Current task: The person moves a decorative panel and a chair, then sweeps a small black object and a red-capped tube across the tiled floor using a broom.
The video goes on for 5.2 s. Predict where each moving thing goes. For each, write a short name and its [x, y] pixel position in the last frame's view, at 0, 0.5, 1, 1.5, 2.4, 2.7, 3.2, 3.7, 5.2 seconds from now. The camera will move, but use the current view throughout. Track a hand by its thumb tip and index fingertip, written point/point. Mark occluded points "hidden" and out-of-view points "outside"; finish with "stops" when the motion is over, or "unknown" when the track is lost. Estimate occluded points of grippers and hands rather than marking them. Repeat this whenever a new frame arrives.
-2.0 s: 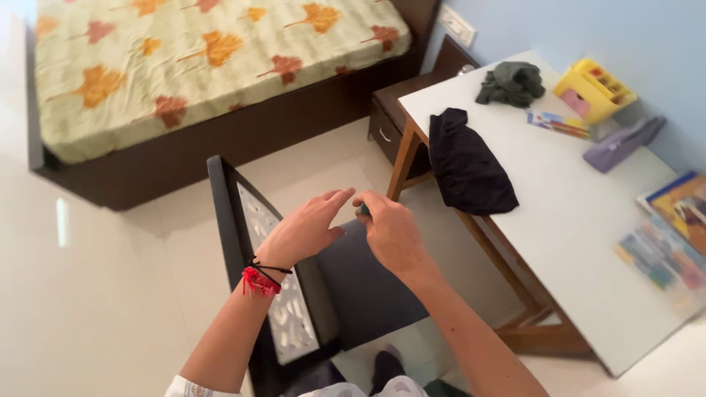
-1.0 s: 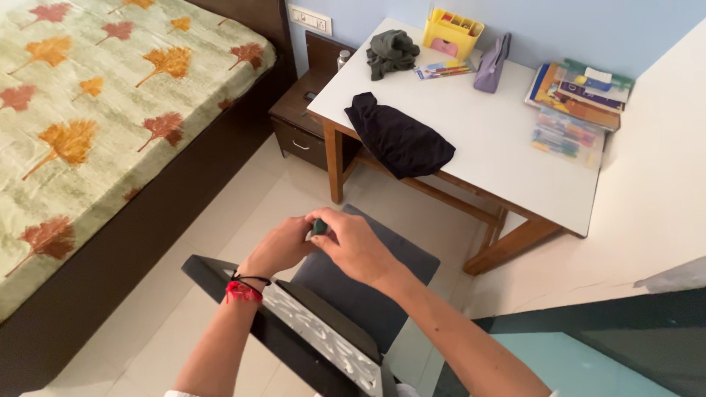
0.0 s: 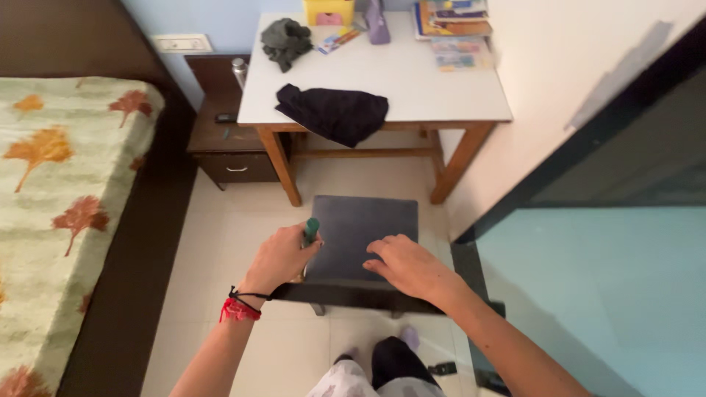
grass broom with green handle: [309, 235] [315, 248] [273, 260] [285, 238] [330, 170] [307, 207] [290, 221] [267, 214] [307, 182]
dark wooden chair with white carved back panel: [359, 270] [359, 270] [356, 283] [363, 272] [400, 241] [391, 238] [390, 247] [385, 234] [376, 201]
left hand: [320, 241]/[316, 239] [321, 256]/[317, 256] [285, 258]/[278, 262] [296, 234]/[292, 237] [342, 160]/[339, 164] [325, 165]/[324, 169] [322, 177]/[320, 182] [299, 172]/[300, 171] [315, 174]/[319, 174]
right hand: [368, 265]/[371, 250] [368, 306]/[377, 279] [388, 341]/[375, 304] [415, 321]/[400, 283] [423, 271]/[418, 243] [402, 265]/[402, 238] [500, 248]/[503, 265] [491, 217]/[470, 234] [453, 136]/[459, 162]

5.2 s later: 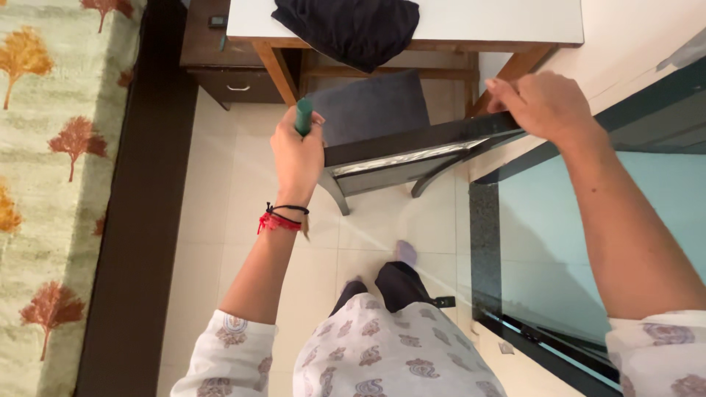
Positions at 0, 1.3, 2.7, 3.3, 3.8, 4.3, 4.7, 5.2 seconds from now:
grass broom with green handle: [303, 132] [331, 103] [332, 97] [288, 155] [250, 172] [269, 183] [313, 185] [333, 202]
dark wooden chair with white carved back panel: [392, 143] [413, 125] [419, 113] [437, 97] stops
left hand: [314, 122]/[320, 122] [337, 9]/[340, 9] [314, 21]/[313, 32] [283, 112]/[283, 115] [258, 179]/[249, 170] [225, 227]/[222, 213] [204, 245]/[203, 239] [242, 258]/[242, 248]
right hand: [500, 76]/[501, 110] [541, 42]/[549, 80] [547, 7]/[550, 30] [275, 82]/[274, 96] [231, 157]/[242, 168] [320, 176]/[314, 174] [393, 212]/[387, 210] [388, 226]/[385, 216]

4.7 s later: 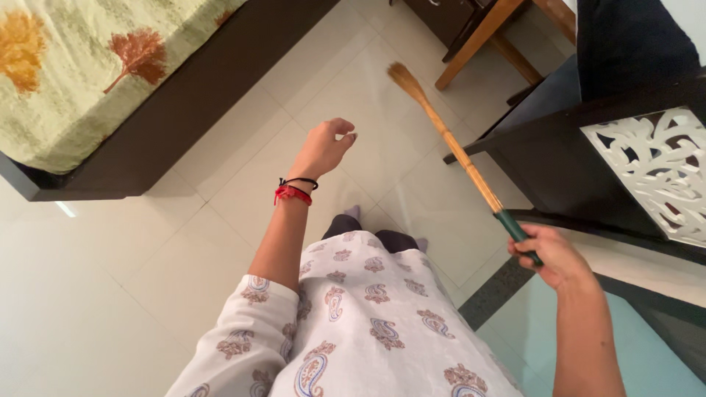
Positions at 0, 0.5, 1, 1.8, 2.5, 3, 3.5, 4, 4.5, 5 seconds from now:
grass broom with green handle: [463, 160] [463, 187] [426, 192] [399, 184] [434, 153] [371, 167] [403, 159] [415, 198] [387, 193] [359, 191]
left hand: [352, 136]/[350, 128] [351, 165]/[353, 155] [332, 187]/[337, 182] [322, 183]/[331, 177] [302, 184]/[311, 177] [294, 187]/[301, 179] [297, 188]/[305, 181] [301, 189]/[309, 181] [302, 187]/[311, 180] [296, 185]/[304, 179]
right hand: [514, 245]/[508, 237] [496, 250]/[496, 237] [459, 237]/[459, 242] [465, 239]/[463, 220] [467, 206]/[471, 195] [431, 216]/[426, 197] [466, 230]/[470, 211] [470, 250]/[468, 245] [435, 235]/[436, 232] [426, 230]/[421, 220]

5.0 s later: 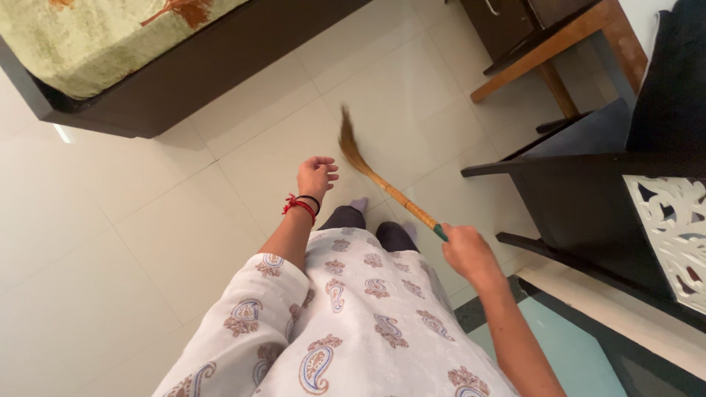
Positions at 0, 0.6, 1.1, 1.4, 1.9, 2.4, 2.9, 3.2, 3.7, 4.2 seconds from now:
grass broom with green handle: [388, 189] [477, 122] [465, 122] [450, 121] [496, 70] [477, 73] [441, 97] [452, 95] [506, 65] [522, 26]
left hand: [323, 167]/[332, 162] [320, 161]/[327, 153] [342, 149]/[348, 141] [347, 153]/[350, 145] [357, 146]/[362, 139] [349, 153]/[352, 144] [351, 150]/[353, 141] [356, 146]/[359, 137] [363, 133]/[363, 126] [361, 105]/[361, 98]
right hand: [449, 242]/[445, 231] [519, 188]/[528, 171] [507, 168]/[507, 164] [510, 164]/[504, 157] [562, 119]/[564, 101] [519, 110]/[518, 102] [504, 127]/[497, 121] [527, 123]/[515, 107] [561, 115]/[562, 98] [563, 77]/[568, 64]

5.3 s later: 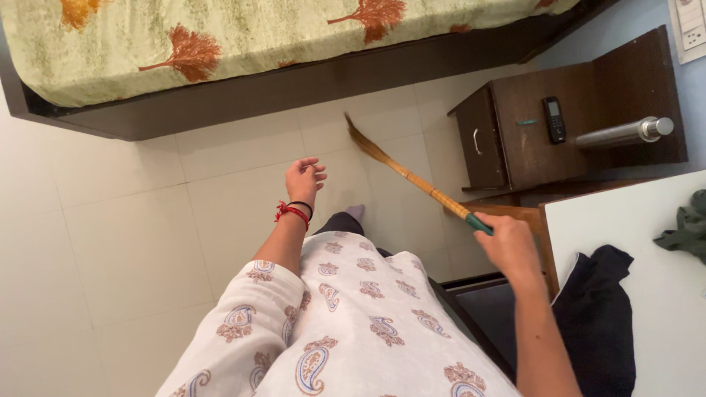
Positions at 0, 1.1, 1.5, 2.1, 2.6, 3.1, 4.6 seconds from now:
grass broom with green handle: [415, 179] [455, 166] [462, 142] [420, 148] [405, 147] [422, 132] [374, 203]
left hand: [311, 168]/[315, 160] [302, 170]/[307, 163] [296, 171]/[300, 163] [306, 178]/[308, 168] [322, 191]/[323, 182] [323, 202]/[326, 197] [290, 286]/[299, 277]
right hand: [478, 235]/[476, 213] [504, 215]/[494, 212] [499, 183]/[487, 184] [470, 183]/[463, 179] [475, 168]/[461, 152] [513, 155]/[494, 132] [434, 208]/[420, 202]

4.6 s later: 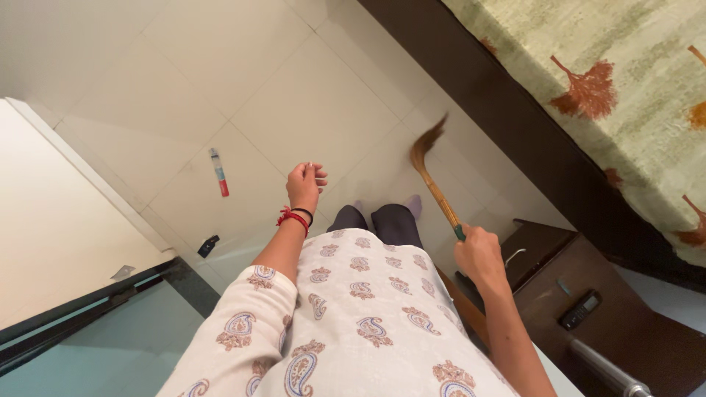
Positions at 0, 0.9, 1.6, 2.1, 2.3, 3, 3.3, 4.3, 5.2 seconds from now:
grass broom with green handle: [434, 190] [410, 162] [457, 169] [420, 153] [408, 145] [434, 131] [428, 136] [367, 245] [321, 204]
left hand: [309, 164]/[320, 168] [300, 169]/[310, 171] [292, 171]/[301, 173] [290, 175]/[299, 176] [289, 176]/[299, 177] [325, 201]/[333, 200] [334, 216]/[340, 213] [297, 308]/[303, 298] [295, 312]/[289, 309]
right hand: [466, 243]/[459, 229] [455, 235]/[458, 212] [483, 226]/[488, 216] [455, 201]/[455, 187] [455, 191]/[454, 175] [513, 172]/[506, 151] [524, 175]/[521, 157] [432, 203]/[423, 195] [398, 197]/[392, 181]

